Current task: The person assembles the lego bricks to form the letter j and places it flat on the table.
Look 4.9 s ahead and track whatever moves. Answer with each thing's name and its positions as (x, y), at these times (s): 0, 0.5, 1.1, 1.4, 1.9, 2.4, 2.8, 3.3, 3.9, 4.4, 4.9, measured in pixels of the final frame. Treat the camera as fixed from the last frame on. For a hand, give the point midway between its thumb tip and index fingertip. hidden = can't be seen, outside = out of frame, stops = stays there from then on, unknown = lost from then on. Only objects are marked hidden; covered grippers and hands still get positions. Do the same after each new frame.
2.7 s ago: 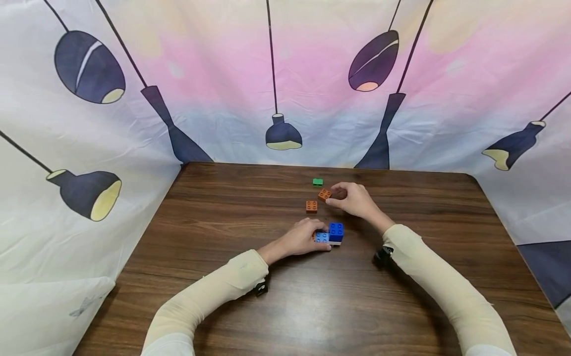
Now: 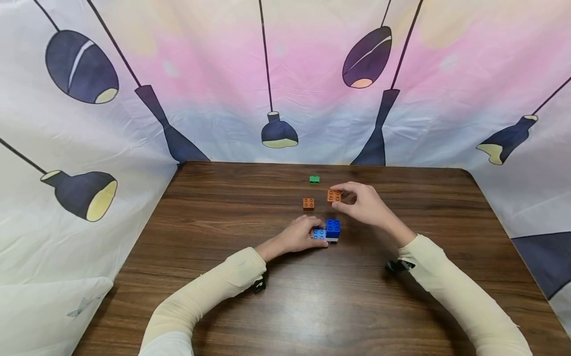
orange square lego brick: (335, 196) (336, 207) (335, 217) (334, 221) stops
right hand: (324, 197) (326, 208) (325, 220) (324, 221) (325, 223) (325, 224) (324, 225) (324, 225) (327, 210) (324, 204) (313, 202)

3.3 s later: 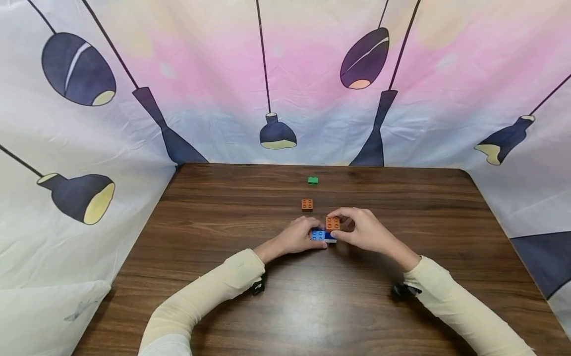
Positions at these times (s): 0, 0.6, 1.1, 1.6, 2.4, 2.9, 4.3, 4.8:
orange square lego brick: (307, 205) (307, 205) (307, 205) (307, 205) (307, 205) (309, 203) (331, 198) (335, 205)
right hand: (323, 227) (326, 212) (322, 205) (311, 203) (301, 204) (301, 204) (322, 199) (325, 206)

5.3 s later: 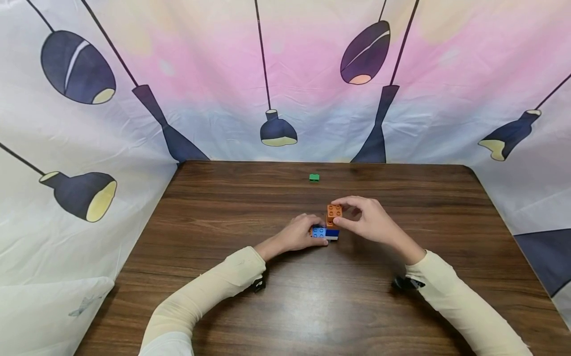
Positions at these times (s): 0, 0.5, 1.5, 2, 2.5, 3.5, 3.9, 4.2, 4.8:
left hand: (321, 236) (321, 235) (321, 236) (321, 235) (321, 235) (319, 234) (306, 233) stops
right hand: (326, 212) (326, 217) (324, 218) (324, 218) (326, 218) (325, 221) (329, 222) stops

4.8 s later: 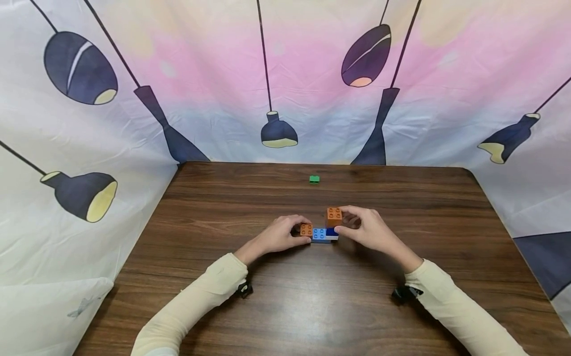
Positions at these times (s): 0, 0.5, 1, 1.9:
orange square lego brick: (334, 223) (333, 213) (333, 207) (331, 201)
orange square lego brick: (335, 214) (333, 202) (333, 198) (331, 194)
right hand: (330, 220) (329, 207) (328, 201) (327, 200)

